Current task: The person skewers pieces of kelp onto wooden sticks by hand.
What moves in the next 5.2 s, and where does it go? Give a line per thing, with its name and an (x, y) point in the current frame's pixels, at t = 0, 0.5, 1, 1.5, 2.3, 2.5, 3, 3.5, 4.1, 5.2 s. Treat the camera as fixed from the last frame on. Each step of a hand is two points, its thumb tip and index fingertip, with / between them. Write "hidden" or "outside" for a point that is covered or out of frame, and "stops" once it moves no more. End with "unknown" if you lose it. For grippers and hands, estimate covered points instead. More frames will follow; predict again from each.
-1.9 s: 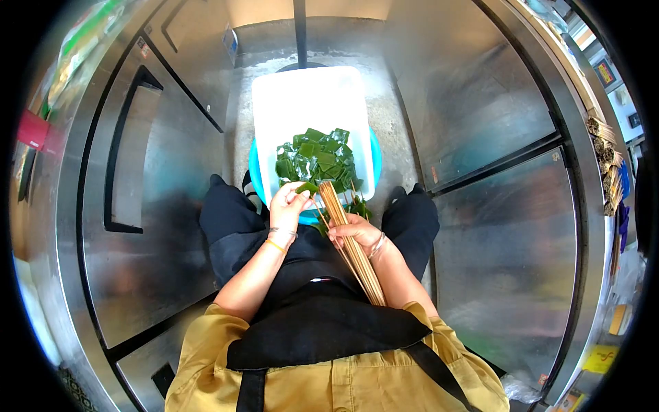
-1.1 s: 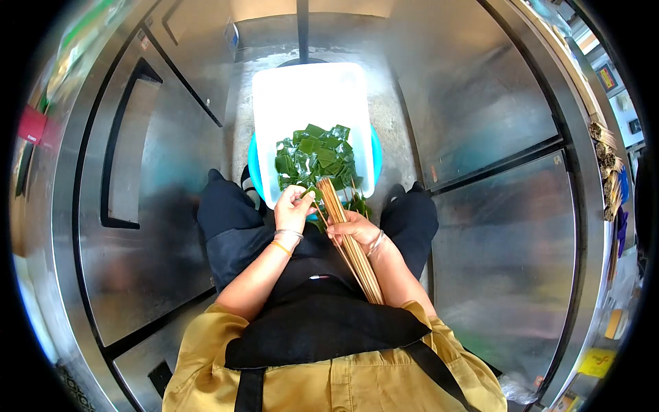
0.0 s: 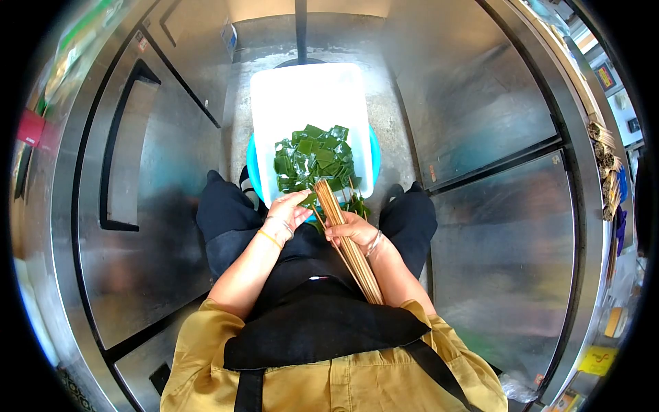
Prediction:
green kelp piece: (308, 200) (322, 219) hidden hidden hidden hidden hidden hidden hidden hidden
green kelp piece: hidden hidden hidden hidden hidden (313, 203) (309, 210) (306, 199) (301, 184) (299, 192)
left hand: (304, 191)/(308, 191) (320, 209)/(323, 208) (325, 211)/(321, 211) (303, 197)/(295, 193) (304, 184)/(303, 175) (319, 190)/(322, 190) (314, 199)/(314, 199) (302, 191)/(306, 186) (298, 185)/(294, 182) (304, 193)/(307, 190)

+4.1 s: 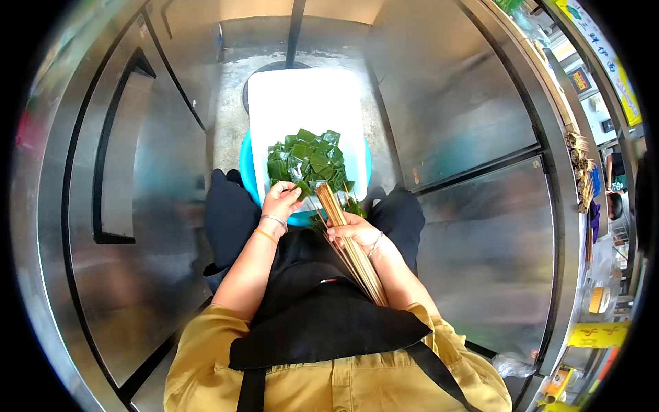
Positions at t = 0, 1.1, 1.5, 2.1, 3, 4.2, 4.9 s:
green kelp piece: (303, 188) (305, 197) (301, 195) (301, 195) (322, 218) hidden hidden
left hand: (299, 190)/(295, 186) (310, 197)/(312, 194) (304, 193)/(302, 192) (299, 187)/(298, 184) (319, 211)/(321, 211) (298, 179)/(285, 171) (293, 175)/(288, 175)

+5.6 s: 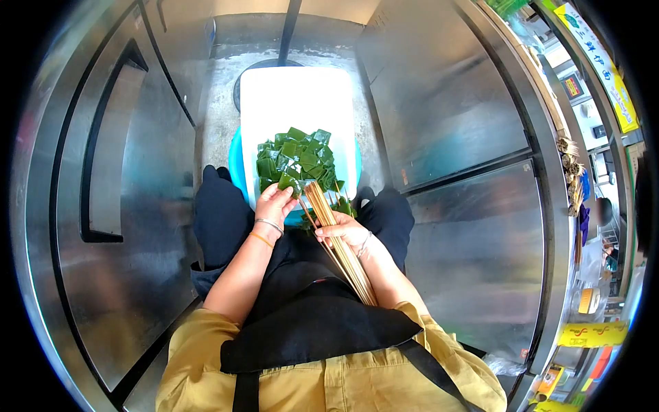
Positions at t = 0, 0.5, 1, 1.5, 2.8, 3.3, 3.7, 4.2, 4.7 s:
green kelp piece: (287, 182) (294, 189) (300, 196) (301, 204) (302, 213) (304, 215) (281, 187) (152, 103) hidden
single wooden skewer: hidden hidden hidden hidden hidden (342, 249) (329, 242) (325, 95) hidden
left hand: (291, 189)/(288, 182) (294, 192)/(290, 186) (300, 199)/(303, 194) (300, 201)/(303, 196) (306, 196)/(307, 190) (308, 199)/(311, 193) (285, 168)/(288, 165) (134, 57)/(136, 48) unknown
right hand: (318, 232)/(319, 223) (318, 231)/(315, 217) (320, 234)/(315, 219) (321, 236)/(318, 222) (327, 229)/(326, 222) (331, 231)/(328, 224) (334, 229)/(331, 226) (331, 232)/(330, 227) (331, 234)/(330, 228)

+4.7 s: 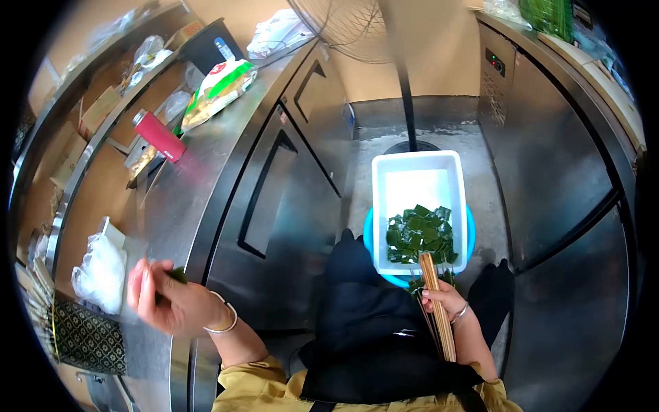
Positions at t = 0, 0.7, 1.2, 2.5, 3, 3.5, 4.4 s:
green kelp piece: (173, 280) (380, 266) (410, 276) hidden (406, 251) (401, 248) (406, 256)
left hand: (151, 267)/(145, 271) (385, 254)/(391, 247) (420, 263)/(419, 268) (406, 247)/(407, 243) (403, 251)/(405, 246) (398, 247)/(401, 243) (404, 258)/(406, 254)

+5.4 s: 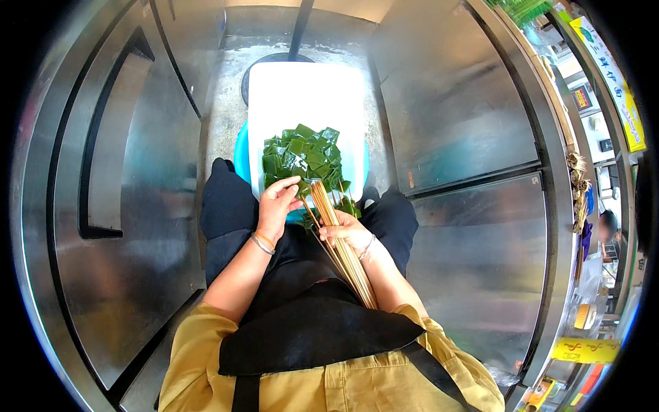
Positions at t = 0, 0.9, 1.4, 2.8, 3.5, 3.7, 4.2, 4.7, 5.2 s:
bundle of wooden skewers: (343, 245) (344, 246) (341, 245) (346, 246) (357, 242) stops
green kelp piece: (303, 188) (311, 204) (303, 194) (320, 216) hidden hidden hidden hidden hidden
green kelp piece: hidden hidden hidden hidden hidden hidden hidden (296, 183) (316, 190)
left hand: (297, 187)/(294, 175) (305, 198)/(311, 197) (297, 191)/(301, 185) (315, 212)/(309, 213) (328, 214)/(323, 215) (317, 203)/(314, 204) (292, 192)/(286, 184) (296, 191)/(296, 183) (328, 195)/(322, 189)
right hand: (323, 231)/(323, 223) (323, 231)/(323, 221) (323, 233)/(322, 222) (328, 231)/(325, 221) (346, 232)/(338, 226) (341, 226)/(336, 223) (339, 227)/(334, 220) (340, 226)/(335, 217) (334, 227)/(331, 219)

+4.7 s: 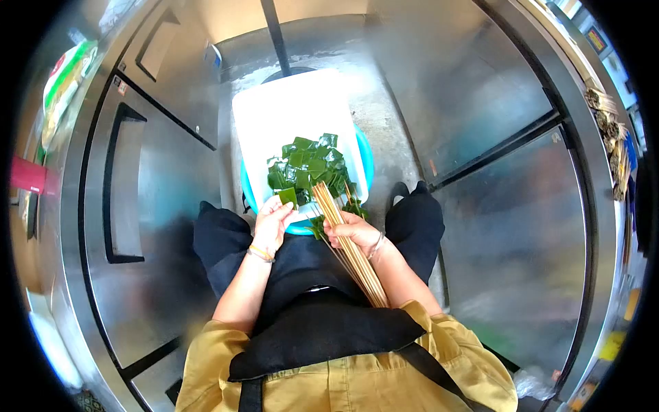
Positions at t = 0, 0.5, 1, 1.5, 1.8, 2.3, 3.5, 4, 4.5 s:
green kelp piece: (287, 197) (303, 201) (299, 206) (298, 203) (293, 193) (293, 194) (304, 204) stops
left hand: (288, 204)/(288, 196) (315, 203)/(310, 198) (310, 210)/(306, 204) (298, 200)/(302, 195) (289, 197)/(292, 190) (296, 199)/(295, 188) (296, 199)/(300, 195) (298, 204)/(303, 204) (296, 203)/(300, 196)

